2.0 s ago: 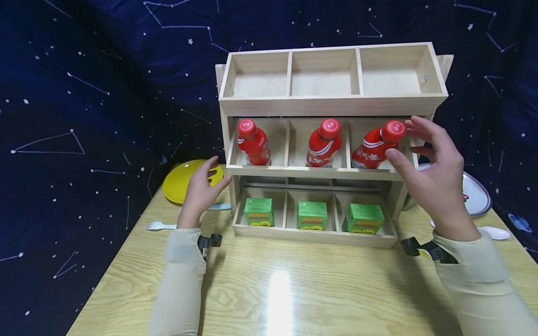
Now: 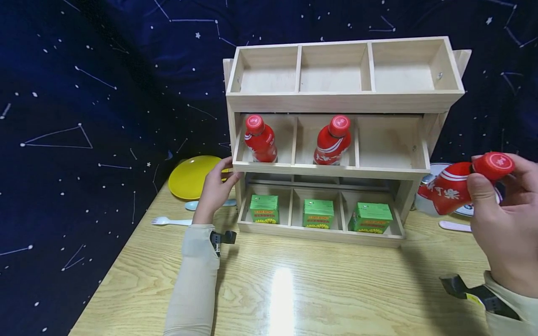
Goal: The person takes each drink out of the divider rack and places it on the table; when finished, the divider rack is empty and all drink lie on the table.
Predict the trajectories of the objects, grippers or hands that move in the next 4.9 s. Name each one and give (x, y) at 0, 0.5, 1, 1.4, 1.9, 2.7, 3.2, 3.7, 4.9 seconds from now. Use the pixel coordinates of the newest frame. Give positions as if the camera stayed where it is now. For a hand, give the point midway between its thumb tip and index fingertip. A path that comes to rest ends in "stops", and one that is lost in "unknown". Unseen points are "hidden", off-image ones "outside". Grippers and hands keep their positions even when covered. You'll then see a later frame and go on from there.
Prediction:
red drink bottle: (455, 186) (447, 210) (431, 213) stops
red drink bottle: (332, 142) (332, 142) (332, 142) (332, 142) (332, 142) (332, 142) (332, 142) (333, 142) (369, 176)
right hand: (486, 160) (469, 187) (450, 189) (444, 191) (451, 191) (432, 169) (374, 147) (338, 134) (375, 157)

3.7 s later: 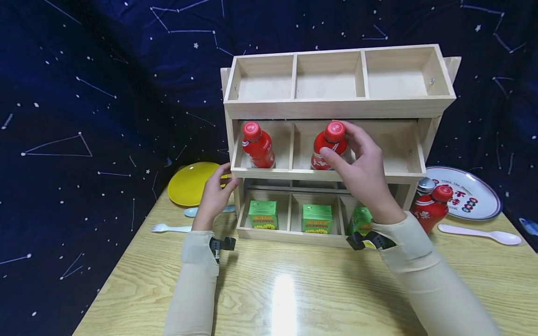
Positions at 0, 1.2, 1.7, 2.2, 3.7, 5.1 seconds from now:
red drink bottle: (329, 147) (365, 180) (417, 216) (467, 236) (463, 233) (461, 235)
right hand: (333, 139) (370, 161) (431, 196) (483, 210) (498, 205) (320, 171)

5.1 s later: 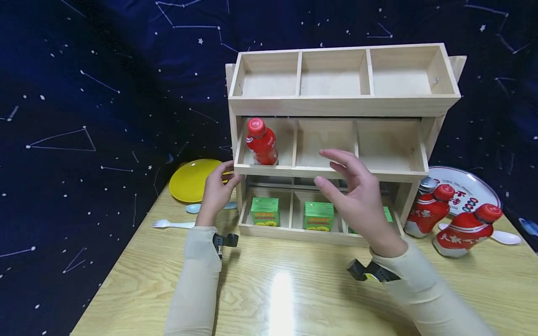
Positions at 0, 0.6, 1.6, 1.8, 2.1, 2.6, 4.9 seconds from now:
red drink bottle: (262, 143) (262, 143) (268, 143) (279, 142) (293, 163) (327, 207) hidden
right hand: (325, 168) (283, 144) (268, 131) (280, 128) (295, 145) (333, 190) unknown

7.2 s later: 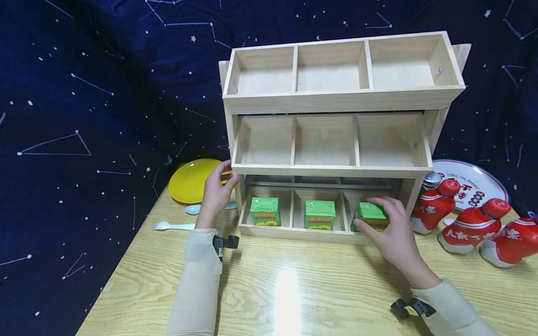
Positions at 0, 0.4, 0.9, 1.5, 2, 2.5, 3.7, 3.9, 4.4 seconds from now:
green drink carton: (372, 217) (374, 216) (401, 215) (449, 236) (444, 242) (436, 244) (441, 245) stops
right hand: (366, 211) (370, 208) (399, 203) (448, 219) (441, 224) (430, 227) (367, 218) (345, 213) (325, 209)

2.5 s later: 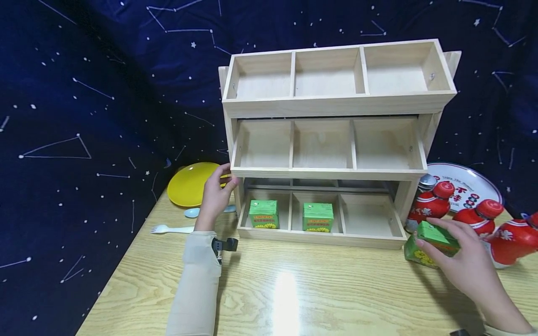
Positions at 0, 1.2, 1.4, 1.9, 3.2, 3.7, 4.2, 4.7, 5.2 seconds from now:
green drink carton: (318, 217) (318, 217) (318, 217) (318, 217) (349, 239) (405, 271) (457, 290) stops
right hand: (426, 228) (364, 219) (342, 215) (323, 211) (354, 229) (407, 257) (462, 273) (460, 273) (390, 264)

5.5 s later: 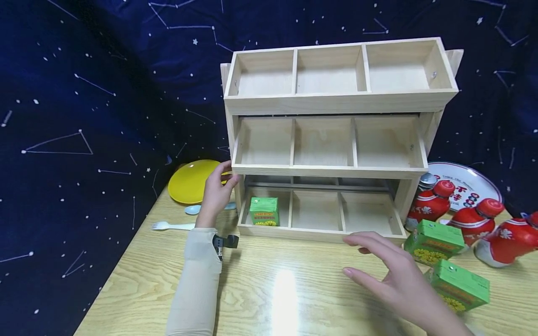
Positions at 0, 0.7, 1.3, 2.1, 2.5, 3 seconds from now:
green drink carton: (265, 211) (265, 211) (264, 211) (270, 205) (288, 230) (312, 256)
right hand: (349, 254) (291, 219) (269, 203) (276, 200) (292, 225) (315, 249)

